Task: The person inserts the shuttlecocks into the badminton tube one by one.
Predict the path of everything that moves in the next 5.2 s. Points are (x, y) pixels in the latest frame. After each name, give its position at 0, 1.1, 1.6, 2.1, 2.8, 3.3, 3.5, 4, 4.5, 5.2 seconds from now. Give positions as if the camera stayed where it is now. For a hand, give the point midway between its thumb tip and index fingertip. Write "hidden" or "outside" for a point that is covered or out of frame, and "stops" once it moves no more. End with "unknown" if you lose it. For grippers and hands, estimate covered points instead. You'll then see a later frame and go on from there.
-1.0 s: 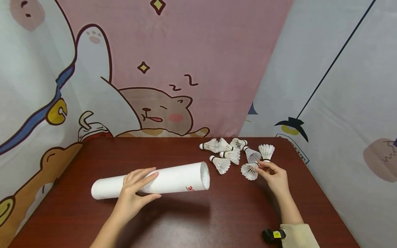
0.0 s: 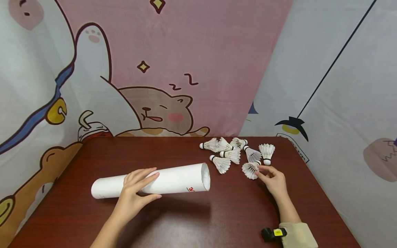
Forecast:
white feather shuttlecock: (251, 169) (255, 170) (254, 168) (253, 165) (239, 169) (226, 175) (223, 177) (215, 179) (210, 180) (206, 181)
right hand: (262, 170) (271, 168) (272, 165) (271, 161) (258, 163) (244, 166) (240, 167) (230, 169) (221, 171) (213, 175)

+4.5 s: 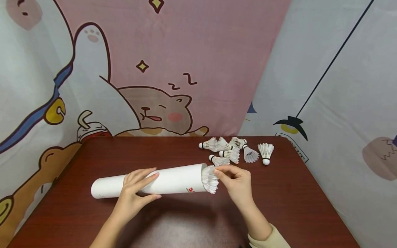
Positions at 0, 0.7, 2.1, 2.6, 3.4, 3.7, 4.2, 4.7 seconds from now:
right hand: (220, 171) (212, 174) (228, 166) (247, 156) (255, 155) stops

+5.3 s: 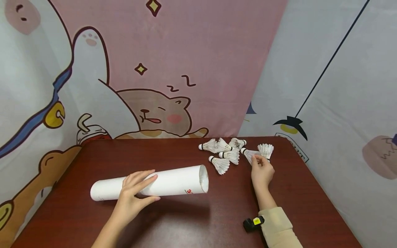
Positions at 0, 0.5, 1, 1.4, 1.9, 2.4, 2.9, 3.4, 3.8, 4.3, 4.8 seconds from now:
white plastic shuttlecock: (250, 154) (250, 153) (251, 150) (249, 152) (238, 159) (225, 170) (214, 178) (208, 180) (204, 180) hidden hidden
right hand: (259, 156) (262, 155) (264, 154) (264, 157) (256, 166) (242, 179) (229, 187) (217, 189) (212, 190) (207, 189) (207, 190)

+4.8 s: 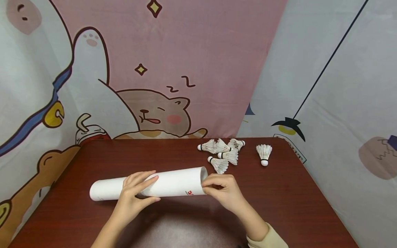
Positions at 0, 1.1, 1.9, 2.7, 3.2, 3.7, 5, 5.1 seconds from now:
right hand: (206, 190) (241, 162) (270, 146) (275, 148) (278, 154) (279, 159) stops

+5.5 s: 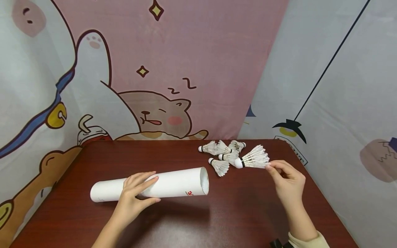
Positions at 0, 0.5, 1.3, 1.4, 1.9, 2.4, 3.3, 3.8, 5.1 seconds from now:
white feather shuttlecock: (252, 159) (243, 166) (222, 176) (220, 177) (212, 180) (208, 181) hidden hidden hidden
right hand: (272, 166) (261, 173) (241, 184) (237, 184) (225, 190) (214, 193) (207, 191) (210, 188) (242, 160)

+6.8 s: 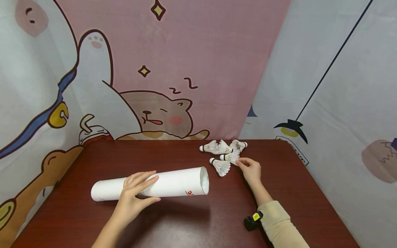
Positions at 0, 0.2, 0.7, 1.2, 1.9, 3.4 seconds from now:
white feather shuttlecock: (231, 158) (232, 158) (236, 157) (239, 157) (239, 159) (215, 181)
right hand: (242, 161) (243, 161) (249, 161) (252, 162) (255, 166) (231, 191)

